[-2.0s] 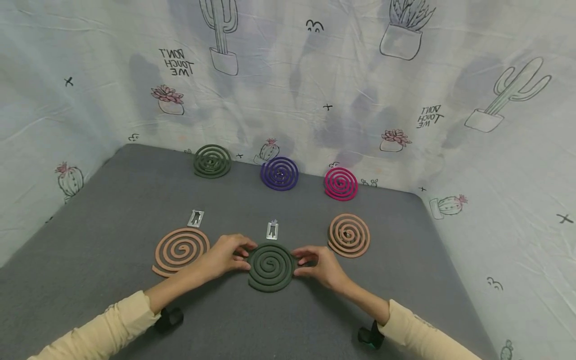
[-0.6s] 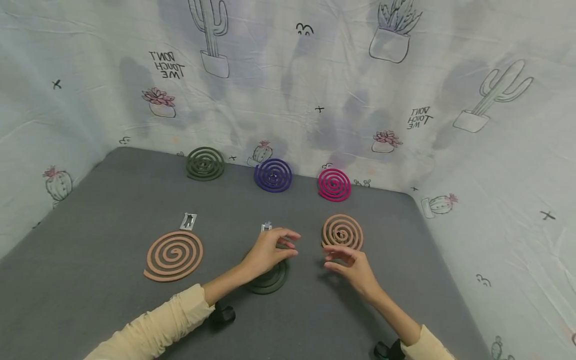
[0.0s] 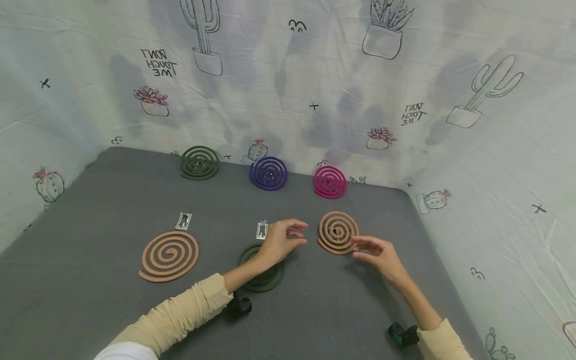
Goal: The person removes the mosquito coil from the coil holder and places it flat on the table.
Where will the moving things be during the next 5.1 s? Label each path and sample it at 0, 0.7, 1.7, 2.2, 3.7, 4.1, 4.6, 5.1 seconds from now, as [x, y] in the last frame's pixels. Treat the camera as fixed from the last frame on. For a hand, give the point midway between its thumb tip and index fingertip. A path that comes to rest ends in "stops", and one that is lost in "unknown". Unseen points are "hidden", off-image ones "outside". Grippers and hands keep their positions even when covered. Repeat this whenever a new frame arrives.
tan mosquito coil: [338, 232] [338, 232] [338, 232] [338, 232] [341, 231] [343, 236] [342, 241] [341, 247]
left hand: [305, 236] [317, 227] [320, 226] [321, 225] [323, 228] [324, 232] [324, 236] [322, 244]
right hand: [351, 249] [361, 240] [354, 236] [354, 236] [356, 238] [358, 242] [357, 246] [357, 252]

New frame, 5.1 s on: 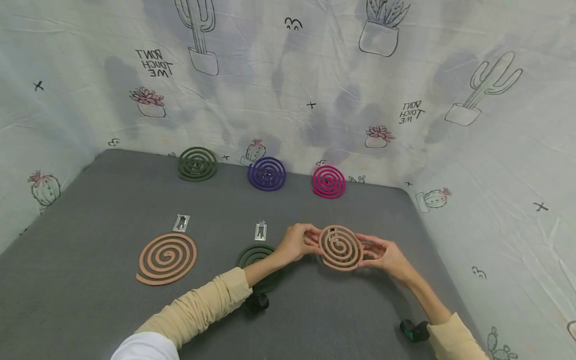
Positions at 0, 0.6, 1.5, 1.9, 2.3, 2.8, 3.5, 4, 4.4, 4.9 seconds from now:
tan mosquito coil: [340, 247] [343, 254] [342, 265] stops
left hand: [321, 244] [324, 250] [322, 262] stops
right hand: [356, 252] [358, 259] [356, 270] stops

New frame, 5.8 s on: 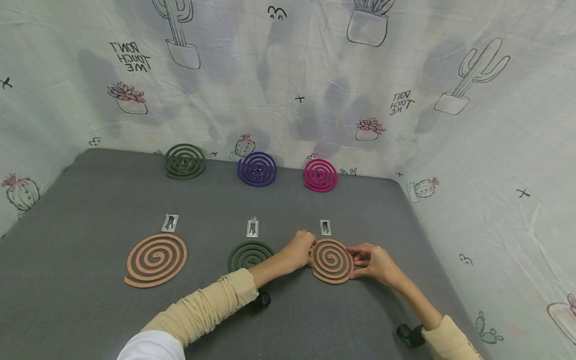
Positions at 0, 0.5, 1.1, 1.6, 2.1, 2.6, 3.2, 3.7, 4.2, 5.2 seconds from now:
left hand: [314, 260] [313, 260] [312, 245] [306, 196] [303, 176] stops
right hand: [346, 266] [345, 268] [354, 257] [362, 222] [356, 197] [344, 187] [336, 183] stops

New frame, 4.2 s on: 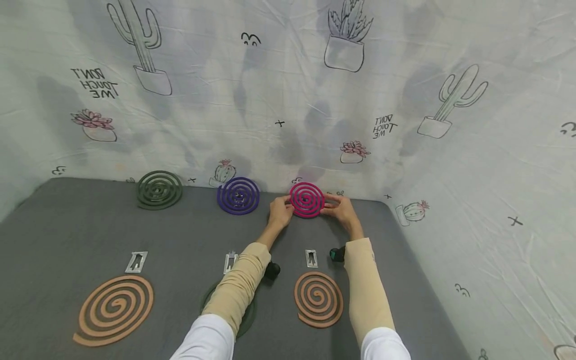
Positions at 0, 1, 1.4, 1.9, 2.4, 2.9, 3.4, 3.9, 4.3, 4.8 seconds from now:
pink mosquito coil: [307, 200] [304, 202] [308, 204] [310, 209] [310, 214] [309, 218] [308, 221] [307, 223] stops
left hand: [290, 201] [287, 202] [289, 202] [292, 207] [293, 211] [292, 215] [292, 217] [291, 219] [291, 222] [291, 224]
right hand: [320, 204] [319, 204] [321, 208] [323, 212] [322, 217] [323, 220] [321, 222] [320, 225] stops

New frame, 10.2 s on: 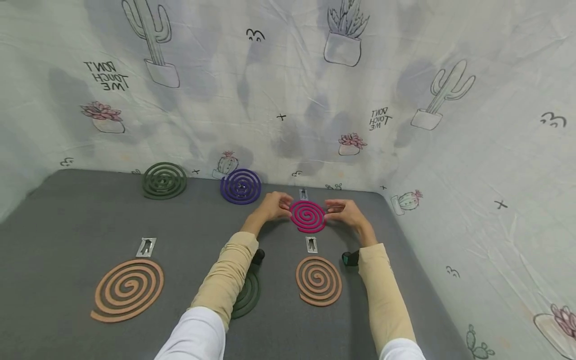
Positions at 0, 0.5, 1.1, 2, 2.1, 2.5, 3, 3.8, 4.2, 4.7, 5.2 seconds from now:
left hand: [288, 208] [262, 190] [225, 189] [216, 190] [216, 190] [218, 189] stops
right hand: [324, 210] [309, 201] [280, 195] [258, 192] [257, 194] [255, 195] [253, 195] [252, 193] [253, 190] stops

